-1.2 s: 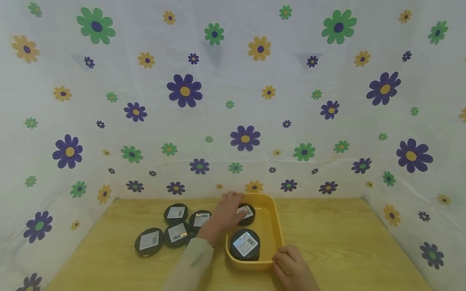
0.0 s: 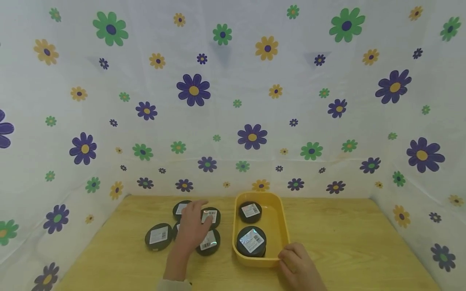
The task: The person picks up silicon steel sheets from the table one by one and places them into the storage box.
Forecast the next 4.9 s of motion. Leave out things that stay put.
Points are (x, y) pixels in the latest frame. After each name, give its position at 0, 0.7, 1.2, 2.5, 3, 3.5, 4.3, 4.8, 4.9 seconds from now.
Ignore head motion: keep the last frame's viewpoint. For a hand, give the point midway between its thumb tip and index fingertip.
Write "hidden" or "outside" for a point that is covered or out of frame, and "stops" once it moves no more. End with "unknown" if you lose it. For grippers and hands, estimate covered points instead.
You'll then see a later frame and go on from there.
left hand: (204, 204) (194, 212) (204, 217) (211, 231) (207, 230) (206, 232) (208, 229) stops

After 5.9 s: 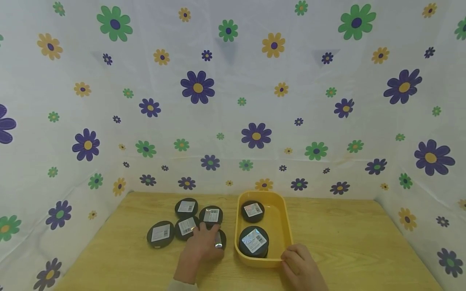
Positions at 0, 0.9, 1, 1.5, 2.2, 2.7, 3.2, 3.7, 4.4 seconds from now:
round black silicon steel sheet with label: (216, 240) (217, 230) (218, 228) (221, 217) (235, 203) (248, 200) (253, 205) stops
left hand: (214, 232) (213, 223) (213, 220) (216, 211) (229, 198) (242, 195) (247, 200) stops

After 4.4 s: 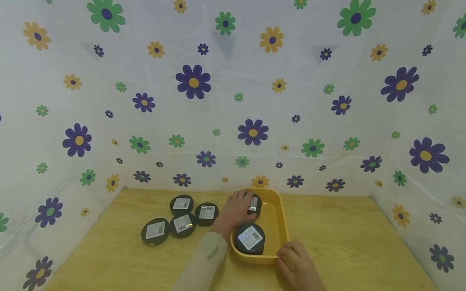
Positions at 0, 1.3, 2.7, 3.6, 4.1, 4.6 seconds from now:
left hand: (246, 199) (245, 200) (221, 189) (190, 199) (173, 208) (167, 214)

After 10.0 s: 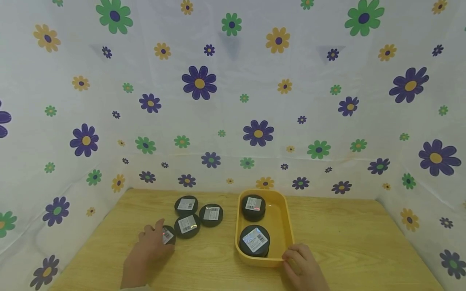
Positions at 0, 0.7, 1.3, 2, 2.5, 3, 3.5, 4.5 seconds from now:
round black silicon steel sheet with label: (164, 236) (164, 237) (164, 235) (167, 231) (172, 227) (179, 226) (188, 226) (204, 223)
left hand: (165, 227) (166, 226) (165, 225) (167, 221) (172, 221) (178, 220) (187, 220) (201, 217)

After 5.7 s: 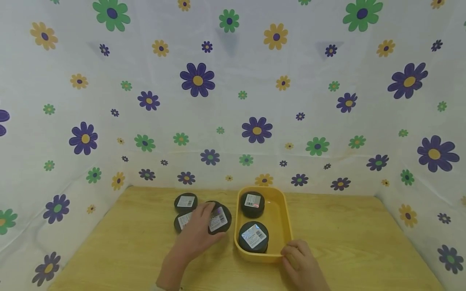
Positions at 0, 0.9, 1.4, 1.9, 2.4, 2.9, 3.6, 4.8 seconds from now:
round black silicon steel sheet with label: (217, 219) (231, 217) (238, 211) (245, 206) (247, 202) (247, 198) (252, 197) (253, 197)
left hand: (214, 214) (227, 212) (234, 206) (239, 202) (241, 198) (242, 194) (246, 192) (248, 191)

